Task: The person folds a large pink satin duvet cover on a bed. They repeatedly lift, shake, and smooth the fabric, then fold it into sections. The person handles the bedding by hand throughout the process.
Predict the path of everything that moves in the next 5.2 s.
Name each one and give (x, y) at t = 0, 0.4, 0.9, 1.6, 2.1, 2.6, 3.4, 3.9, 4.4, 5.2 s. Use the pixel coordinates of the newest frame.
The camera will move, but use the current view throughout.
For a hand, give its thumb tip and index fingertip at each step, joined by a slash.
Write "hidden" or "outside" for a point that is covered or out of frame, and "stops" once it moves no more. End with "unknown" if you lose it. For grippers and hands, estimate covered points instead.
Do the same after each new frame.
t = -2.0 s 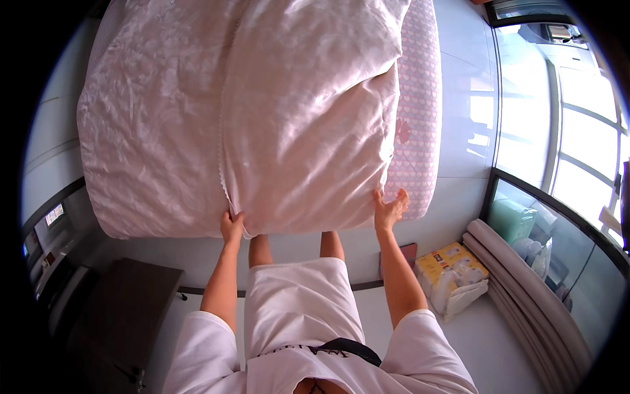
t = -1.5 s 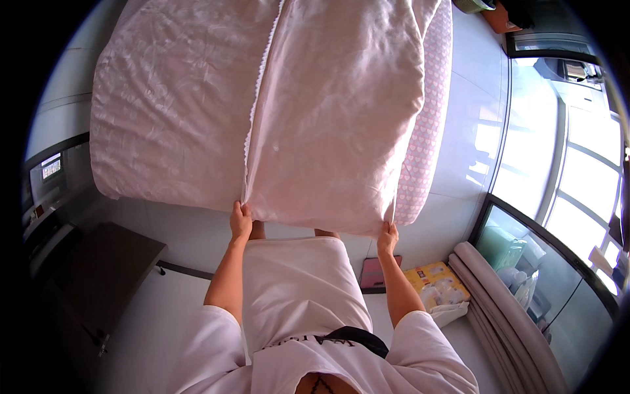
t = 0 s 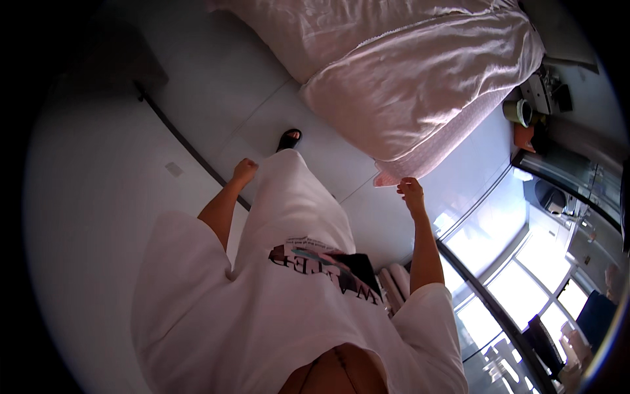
left hand: (257, 164)/(254, 166) (302, 192)/(297, 185) (291, 198)/(285, 191) (287, 202)/(284, 195) (310, 195)/(304, 192) (370, 176)/(362, 173) (457, 167)/(451, 166) (498, 113)/(495, 113) (500, 125)/(499, 128) (525, 119)/(522, 121)
right hand: (401, 183)/(401, 181) (368, 157)/(370, 154) (342, 117)/(344, 119) (360, 169)/(361, 171) (454, 228)/(452, 228) (513, 228)/(511, 227) (548, 191)/(548, 189) (561, 151)/(560, 150) (542, 126)/(541, 128) (541, 121)/(541, 120)

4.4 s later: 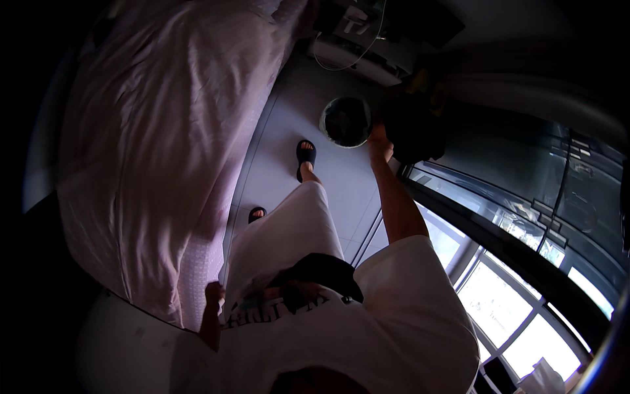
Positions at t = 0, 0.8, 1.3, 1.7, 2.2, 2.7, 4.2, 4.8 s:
pink satin duvet cover: (157, 138) (157, 138) (155, 113) (171, 129) (178, 124) (173, 107) (177, 103) (179, 107)
left hand: (216, 279)/(219, 281) (244, 240)/(246, 243) (230, 143)/(236, 145) (232, 161)/(245, 160) (247, 164)/(254, 163) (236, 150)/(244, 146) (235, 118)/(243, 120) (235, 118)/(244, 118)
right hand: (372, 140)/(377, 142) (373, 124)/(379, 116) (282, 31)/(288, 25) (268, 19)/(275, 15) (257, 6)/outside (229, 1)/outside outside outside

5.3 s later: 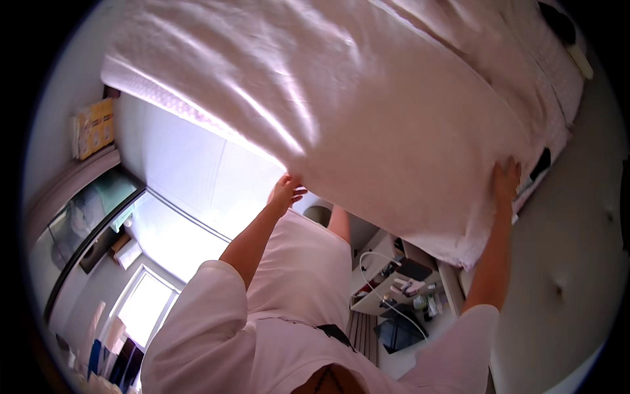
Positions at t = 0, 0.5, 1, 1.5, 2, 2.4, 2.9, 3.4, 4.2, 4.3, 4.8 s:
pink satin duvet cover: (345, 98) (328, 72) (312, 59) (335, 61) (351, 73) (331, 84) (307, 32) (307, 32) outside outside outside
left hand: (297, 175)/(298, 177) (203, 112)/(205, 120) (210, 128)/(214, 130) (237, 146)/(238, 149) (240, 158)/(239, 160) (236, 153)/(235, 156) (229, 161)/(231, 163) (229, 257)/(232, 258) (190, 249)/(196, 253) (182, 244)/(188, 246) (127, 194)/(132, 197)
right hand: (498, 165)/(510, 157) (509, 177)/(514, 175) (460, 223)/(474, 231) (435, 254)/(431, 252) (427, 261)/(427, 260) (420, 255)/(426, 265) (403, 200)/(406, 195) (266, 112)/(276, 102) (172, 77)/(178, 70) (162, 86)/(170, 80) (112, 58)/(114, 45)

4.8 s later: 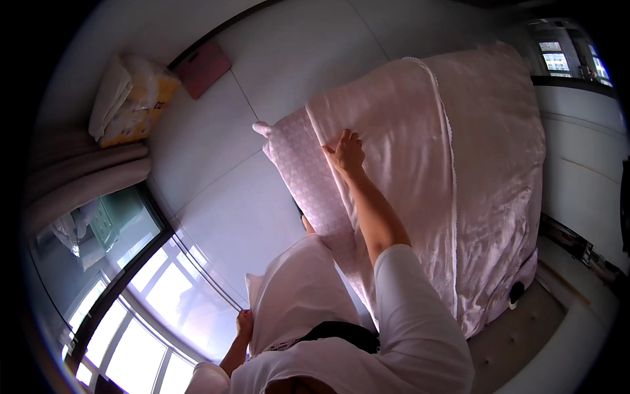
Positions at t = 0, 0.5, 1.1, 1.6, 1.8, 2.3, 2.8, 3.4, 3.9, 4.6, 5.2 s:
pink satin duvet cover: (443, 177) (441, 151) (449, 174) (449, 174) (449, 174) (449, 174) (449, 174) (449, 174) (507, 128) (479, 129) (465, 111)
left hand: (249, 311)/(250, 312) (190, 239)/(194, 244) (156, 198)/(159, 201) (177, 79)/(177, 84) (213, 26)/(212, 31) outside outside (510, 49)/(504, 47) (510, 49)/(507, 46) (474, 27)/(474, 30) (460, 40)/(461, 51)
right hand: (327, 149)/(345, 137) (320, 124)/(330, 118) (305, 119)/(320, 110) (337, 79)/(345, 84) (376, 44)/(381, 50) (466, 41)/(468, 49) (487, 71)/(483, 76) (491, 79)/(488, 82) (484, 55)/(481, 58) (469, 79)/(459, 75) (464, 81)/(456, 88)

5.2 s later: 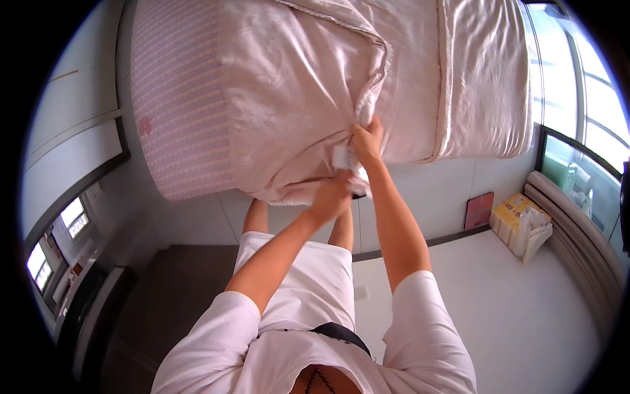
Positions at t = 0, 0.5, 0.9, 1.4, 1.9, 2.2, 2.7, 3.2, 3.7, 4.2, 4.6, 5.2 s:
pink satin duvet cover: (364, 84) (374, 82) (375, 89) (392, 83) (384, 73) (384, 73) (384, 73) (384, 73) (393, 68) (427, 60) outside outside
left hand: (346, 195)/(350, 177) (352, 88)/(342, 90) outside/(311, 3) (421, 14)/(410, 5) (362, 70)/(361, 48) (360, 73)/(359, 50) (360, 72)/(360, 50) (387, 122)/(396, 102) (400, 156)/(403, 155) (406, 165)/(411, 160) (394, 191)/(397, 178) (356, 206)/(346, 202)
right hand: (357, 128)/(366, 119) (400, 151)/(413, 152) (397, 160)/(402, 163) (404, 165)/(408, 167) (429, 82)/(435, 77) (431, 60)/(437, 60) (448, 100)/(448, 105) (432, 222)/(430, 227) (424, 250)/(422, 253) (445, 257)/(443, 261) (456, 255)/(454, 259) (529, 235)/(527, 239)

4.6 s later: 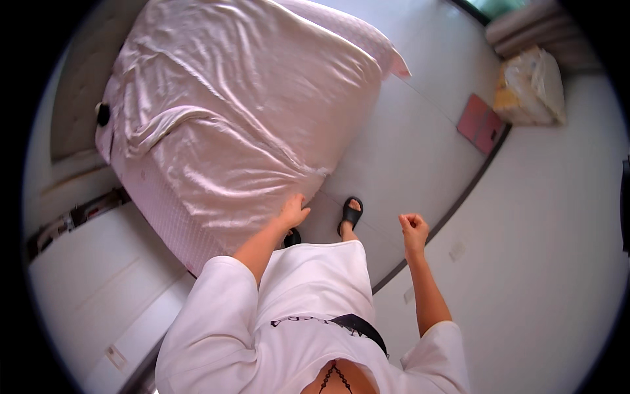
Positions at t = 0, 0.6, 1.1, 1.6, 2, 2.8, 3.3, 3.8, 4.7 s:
left hand: (307, 209)/(303, 199) (291, 238)/(286, 239) (328, 90)/(323, 94) (378, 64)/(374, 72) (352, 16)/(350, 23) outside outside outside (172, 1)/(176, 3)
right hand: (402, 215)/(405, 220) (443, 116)/(447, 124) outside outside unknown

